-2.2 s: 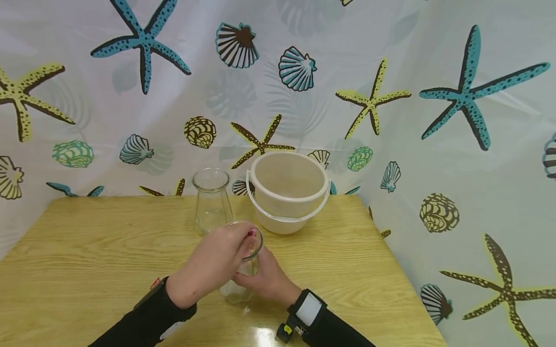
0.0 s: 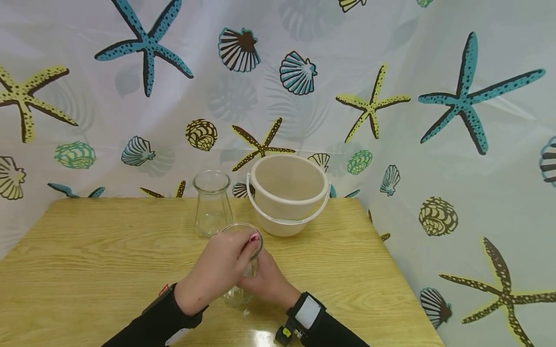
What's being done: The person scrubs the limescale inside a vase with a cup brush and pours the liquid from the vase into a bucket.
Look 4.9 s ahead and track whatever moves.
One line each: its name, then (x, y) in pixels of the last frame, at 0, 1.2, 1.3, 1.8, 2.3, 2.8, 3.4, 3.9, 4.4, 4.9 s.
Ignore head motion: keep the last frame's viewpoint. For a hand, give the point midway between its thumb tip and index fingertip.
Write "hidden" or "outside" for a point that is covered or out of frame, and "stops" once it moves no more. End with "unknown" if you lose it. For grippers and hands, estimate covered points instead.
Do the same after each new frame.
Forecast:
left hand: (260, 243) (258, 237) (259, 235) (262, 232) (259, 238) (258, 236) (256, 232) (260, 237) (258, 241) (249, 236)

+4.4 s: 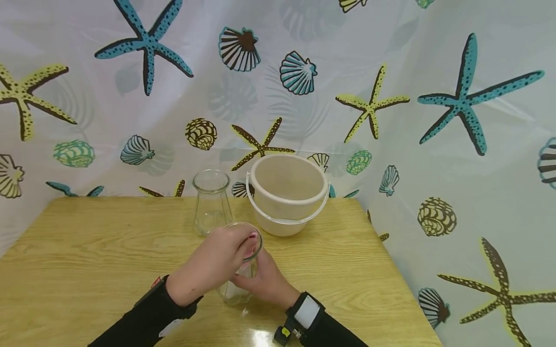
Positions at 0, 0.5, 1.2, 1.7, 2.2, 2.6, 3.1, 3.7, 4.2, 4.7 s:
pink-handled cup brush with white sponge head: (244, 260) (236, 259) (226, 263) (222, 269) (217, 260) (211, 246) (222, 253) (225, 265) (227, 265) (217, 246)
clear glass vase: (240, 269) (238, 269) (225, 270) stops
left hand: (258, 240) (249, 236) (240, 242) (228, 249) (219, 236) (211, 219) (226, 231) (233, 243) (232, 245) (216, 230)
right hand: (234, 253) (234, 254) (224, 257) stops

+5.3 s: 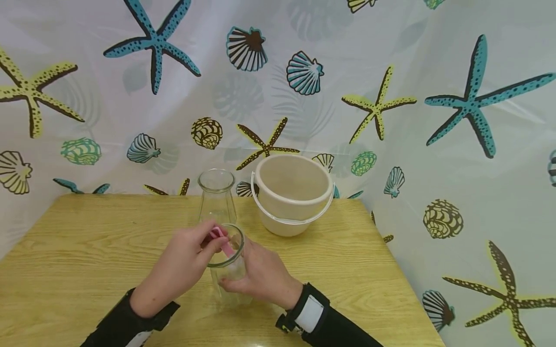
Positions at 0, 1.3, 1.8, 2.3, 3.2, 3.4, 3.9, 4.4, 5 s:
pink-handled cup brush with white sponge head: (230, 254) (234, 253) (223, 244) (231, 252) (222, 251) (224, 256) (221, 251) (222, 252) (229, 267)
left hand: (231, 237) (237, 237) (225, 230) (233, 237) (226, 236) (229, 238) (227, 235) (228, 234) (239, 245)

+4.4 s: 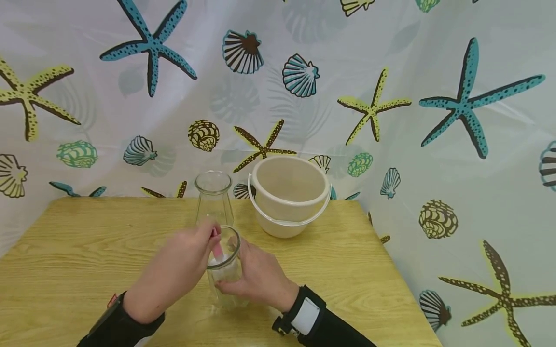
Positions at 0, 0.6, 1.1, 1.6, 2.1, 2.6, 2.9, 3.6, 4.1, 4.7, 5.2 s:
pink-handled cup brush with white sponge head: (218, 254) (226, 269) (219, 255) (227, 268) (221, 258) (222, 259) (229, 271) (214, 245) (227, 261) (219, 247) (229, 256)
left hand: (224, 235) (235, 247) (229, 237) (235, 246) (229, 237) (231, 239) (238, 247) (215, 218) (233, 240) (220, 223) (234, 237)

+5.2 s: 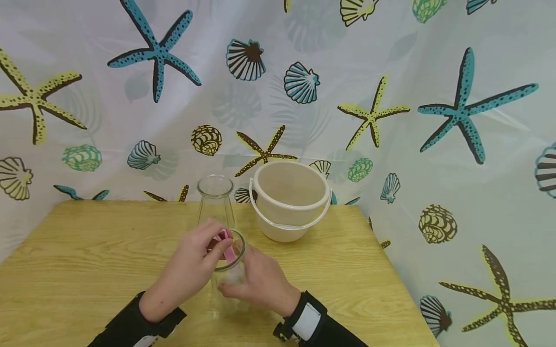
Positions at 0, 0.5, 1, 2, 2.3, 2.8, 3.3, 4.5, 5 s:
pink-handled cup brush with white sponge head: (231, 258) (230, 256) (224, 248) (232, 260) (228, 262) (228, 270) (234, 267) (226, 266) (230, 275)
left hand: (236, 239) (234, 235) (226, 227) (239, 243) (237, 244) (238, 248) stops

